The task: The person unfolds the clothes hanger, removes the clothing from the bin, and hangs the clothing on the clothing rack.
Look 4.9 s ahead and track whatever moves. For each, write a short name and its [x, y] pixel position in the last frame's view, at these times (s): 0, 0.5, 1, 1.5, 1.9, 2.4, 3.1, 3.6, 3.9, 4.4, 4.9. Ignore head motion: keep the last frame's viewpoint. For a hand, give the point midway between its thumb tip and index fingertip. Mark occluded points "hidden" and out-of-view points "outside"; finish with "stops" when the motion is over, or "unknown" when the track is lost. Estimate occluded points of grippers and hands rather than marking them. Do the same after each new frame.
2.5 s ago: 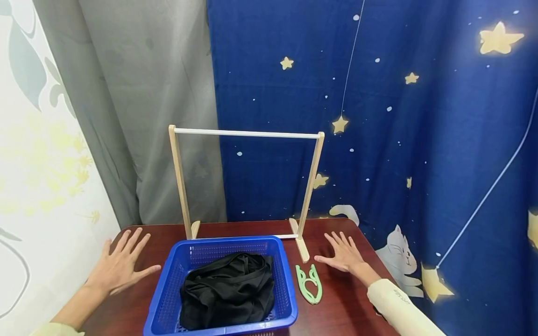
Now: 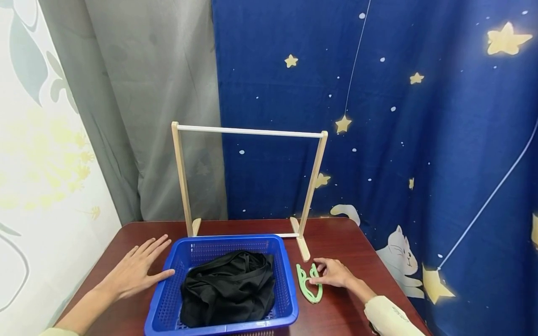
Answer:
light green folding clothes hanger: [310, 288] [310, 289] [310, 288] [312, 289] [313, 289] [314, 281] [308, 259] [298, 248] [292, 246] [279, 245] [270, 245]
right hand: [308, 272] [309, 275] [308, 275] [310, 275] [309, 275] [311, 266] [308, 241] [300, 232] [294, 229] [280, 228] [271, 226]

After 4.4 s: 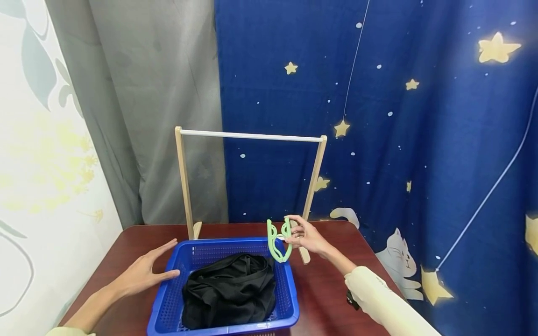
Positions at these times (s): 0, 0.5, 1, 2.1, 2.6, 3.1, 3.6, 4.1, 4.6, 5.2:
light green folding clothes hanger: [280, 247] [271, 247] [261, 249] [243, 256] [240, 254] [238, 255] [237, 255] [234, 256] [236, 257] [238, 249]
left hand: [172, 257] [180, 250] [193, 245] [223, 237] [227, 238] [226, 243] [221, 245] [211, 247] [211, 249] [207, 251]
right hand: [281, 231] [272, 229] [262, 231] [244, 235] [242, 233] [242, 231] [249, 233] [258, 237] [257, 244] [263, 239]

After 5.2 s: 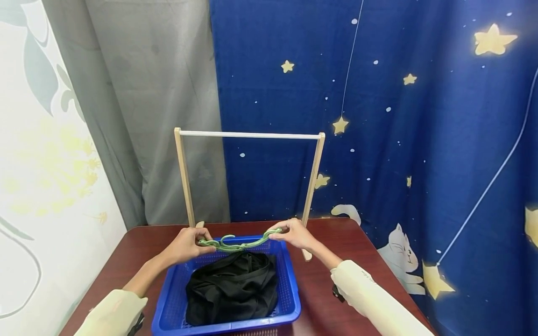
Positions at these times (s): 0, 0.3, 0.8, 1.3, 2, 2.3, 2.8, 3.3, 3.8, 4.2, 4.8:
light green folding clothes hanger: [239, 247] [241, 241] [243, 233] [245, 226] [246, 222] [245, 224] [244, 224] [246, 225] stops
left hand: [208, 249] [208, 248] [210, 246] [213, 242] stops
right hand: [264, 236] [267, 232] [269, 229] [271, 229] [270, 233] [270, 234] [268, 234] [264, 229] [249, 230] [242, 233] [240, 232]

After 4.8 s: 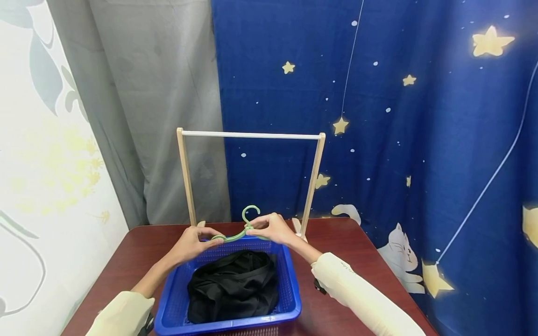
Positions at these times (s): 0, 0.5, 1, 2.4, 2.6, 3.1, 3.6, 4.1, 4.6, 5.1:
light green folding clothes hanger: [248, 228] [248, 231] [252, 232] [257, 237] [257, 237] [257, 233] [257, 228] [255, 224] [254, 225] [250, 229]
left hand: [217, 241] [220, 244] [218, 240] [226, 231] [217, 231] [195, 234] [182, 240] [177, 247] [177, 250] [184, 246]
right hand: [242, 231] [242, 234] [246, 236] [251, 240] [252, 240] [251, 238] [251, 232] [249, 228] [248, 229] [245, 233]

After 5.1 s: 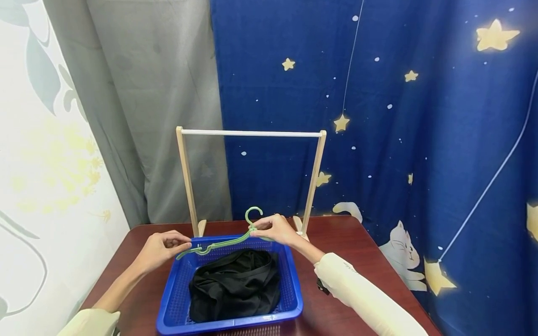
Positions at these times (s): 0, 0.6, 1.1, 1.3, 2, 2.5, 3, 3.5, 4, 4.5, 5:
light green folding clothes hanger: [251, 228] [249, 227] [247, 227] [249, 226] [247, 224] [241, 225] [236, 226] [232, 229] [229, 228] stops
left hand: [185, 245] [202, 240] [213, 242] [213, 242] [213, 238] [226, 234] [232, 232] [229, 233] stops

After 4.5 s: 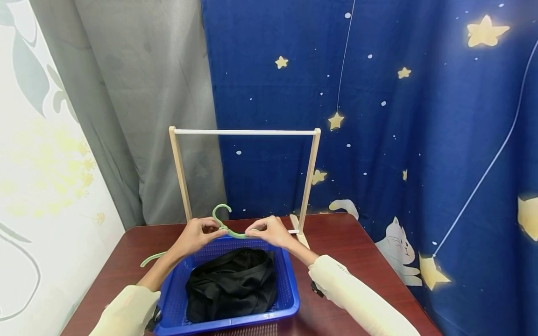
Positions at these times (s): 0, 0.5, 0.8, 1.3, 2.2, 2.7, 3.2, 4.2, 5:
right hand: [241, 234] [241, 230] [242, 230] [239, 232] [229, 231] [228, 231] [229, 229] [241, 215] [261, 212]

